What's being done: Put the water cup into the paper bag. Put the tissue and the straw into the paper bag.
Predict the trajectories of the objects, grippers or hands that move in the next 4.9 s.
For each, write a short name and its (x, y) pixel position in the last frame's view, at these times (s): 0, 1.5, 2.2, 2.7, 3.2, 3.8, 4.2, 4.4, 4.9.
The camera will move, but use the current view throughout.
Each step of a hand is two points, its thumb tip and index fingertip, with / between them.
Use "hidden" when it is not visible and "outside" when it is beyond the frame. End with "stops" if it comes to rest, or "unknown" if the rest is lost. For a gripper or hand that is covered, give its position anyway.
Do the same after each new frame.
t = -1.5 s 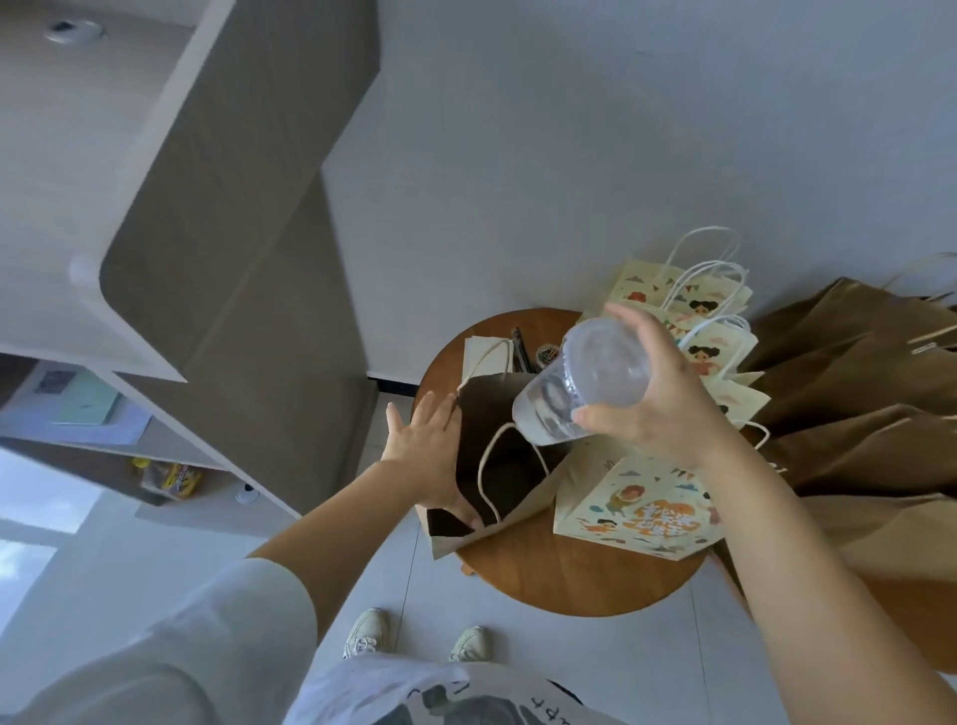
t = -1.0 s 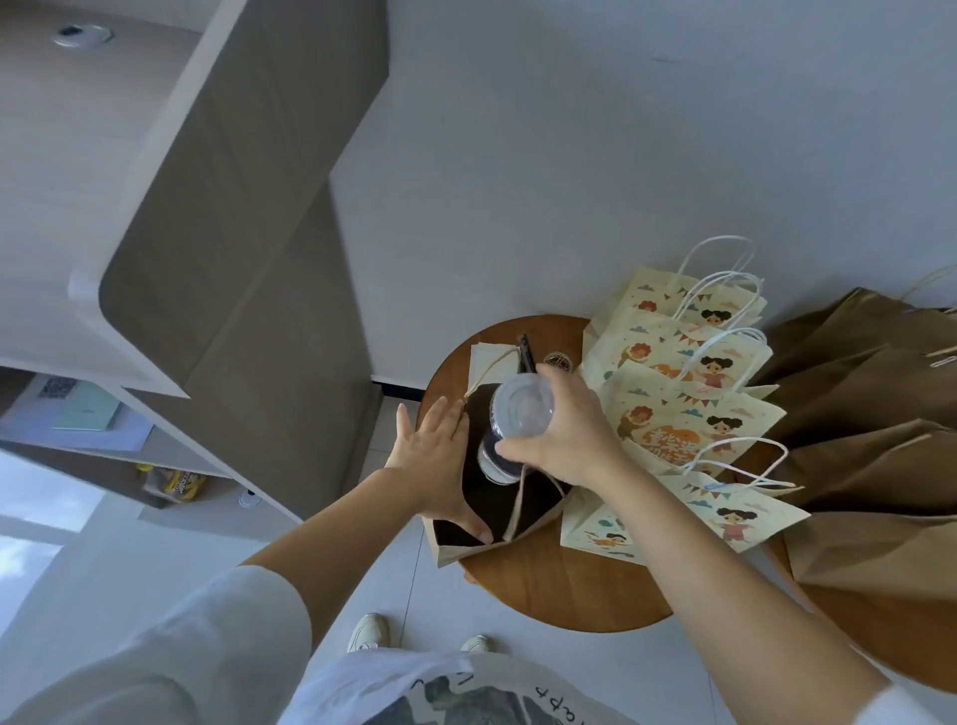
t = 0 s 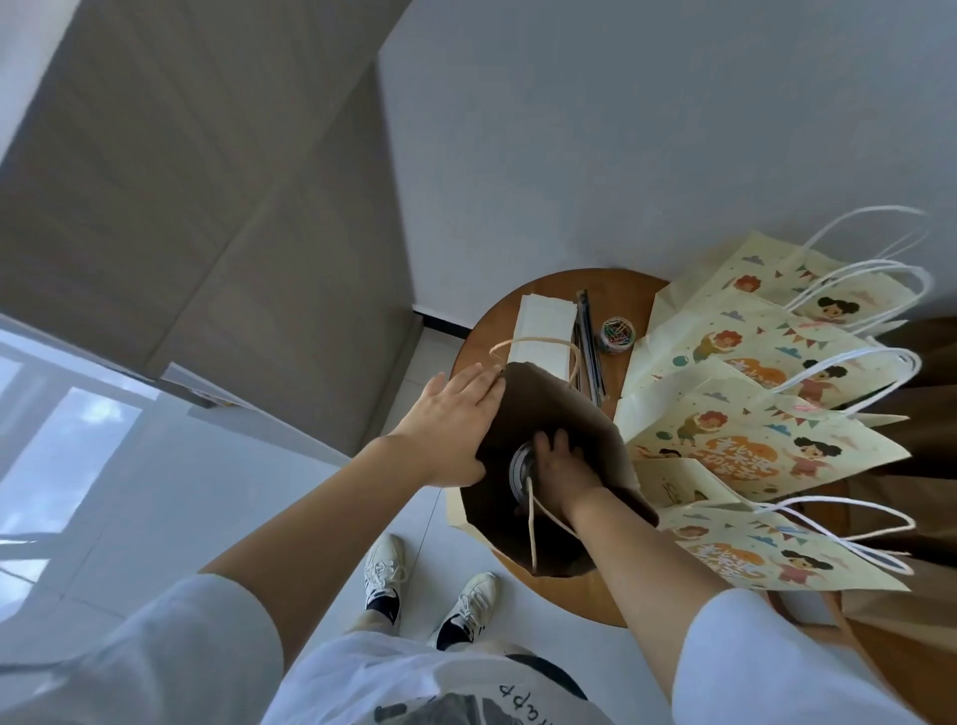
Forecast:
clear plastic lidded cup: (522, 472) hidden hidden (542, 464) stops
brown paper bag: (538, 471) (529, 468) (529, 468) (529, 468) (529, 468) (525, 473) (527, 484) (526, 489) (536, 458)
white tissue: (544, 332) (545, 339) (547, 343) (564, 309) (625, 302) (702, 435) (541, 413) (519, 434) hidden
black wrapped straw: hidden (577, 359) (571, 372) (565, 317) (644, 274) (725, 439) (550, 409) (514, 430) hidden
left hand: (484, 453)/(507, 366) (537, 338)/(526, 335) (534, 339)/(530, 341) (562, 303)/(559, 306) (622, 293)/(624, 302) (511, 418)/(518, 403) (530, 480)/(497, 368) (480, 454)/(481, 358) (477, 456)/(497, 341)
right hand: (522, 498)/(532, 429) (579, 381)/(587, 380) (568, 384)/(572, 388) (557, 334)/(557, 332) (608, 274)/(636, 234) (728, 398)/(807, 441) (550, 403)/(565, 382) (506, 422)/(520, 395) (639, 454)/(648, 379)

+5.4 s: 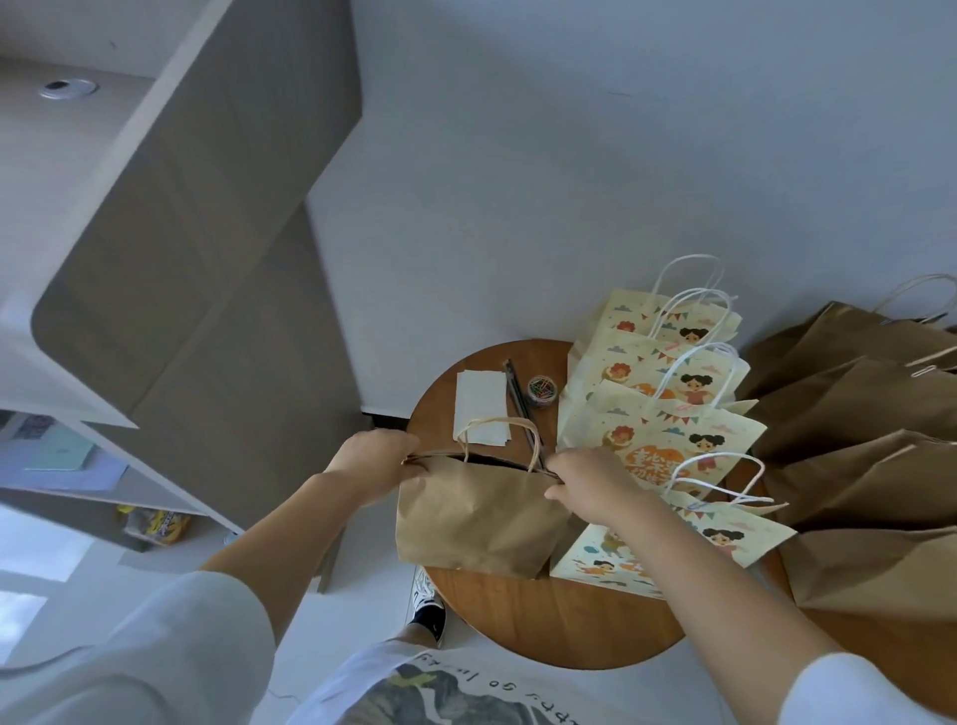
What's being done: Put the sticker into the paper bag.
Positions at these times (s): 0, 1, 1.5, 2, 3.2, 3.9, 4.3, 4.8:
yellow paper clip: hidden hidden hidden (527, 356) (509, 489) hidden hidden hidden
left hand: (425, 461)/(404, 463) (486, 372)/(480, 389) (488, 378)/(489, 389) (492, 370)/(491, 384) (479, 478)/(478, 416) (491, 444)/(485, 455) (497, 446)/(480, 451) (500, 453)/(486, 459)
right hand: (544, 483)/(567, 488) (538, 374)/(533, 386) (543, 381)/(544, 392) (530, 355)/(525, 357) (508, 487)/(496, 491) (508, 436)/(503, 433) (501, 439)/(493, 430) (503, 440)/(493, 432)

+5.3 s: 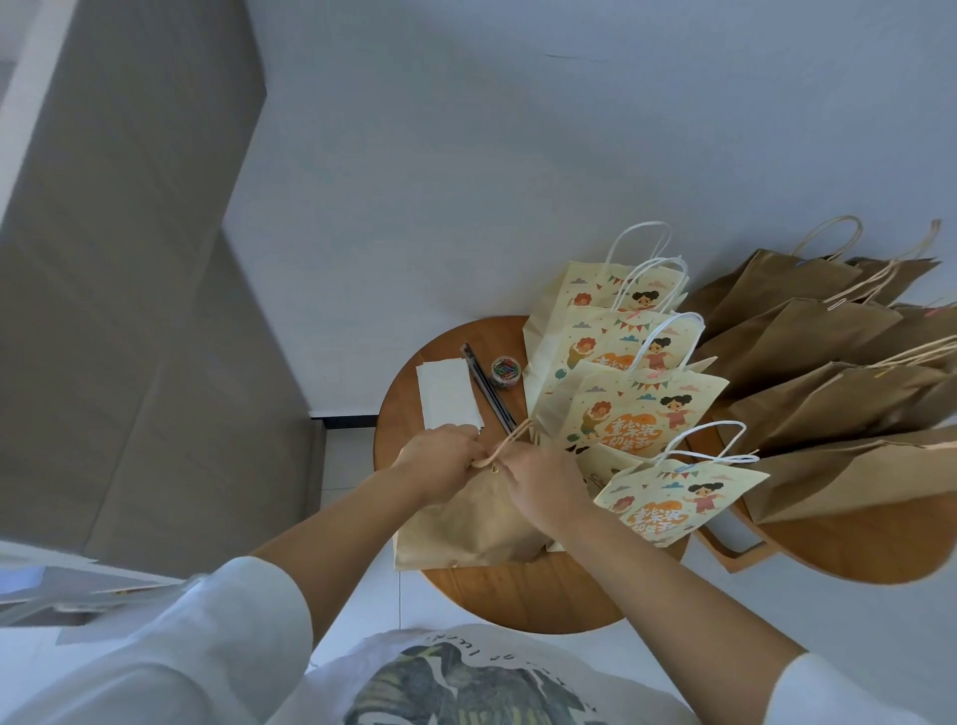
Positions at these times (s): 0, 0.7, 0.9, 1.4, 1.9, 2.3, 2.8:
brown paper bag: (471, 520) (472, 512) (471, 534) (686, 701) (942, 707) outside (883, 531)
yellow paper clip: hidden (495, 484) (508, 508) outside outside outside outside
left hand: (488, 454)/(485, 460) (474, 459)/(475, 475) (507, 497)/(491, 510) outside outside outside outside/(947, 504)
right hand: (494, 463)/(491, 460) (551, 483)/(573, 448) (559, 536)/(562, 499) outside outside outside outside

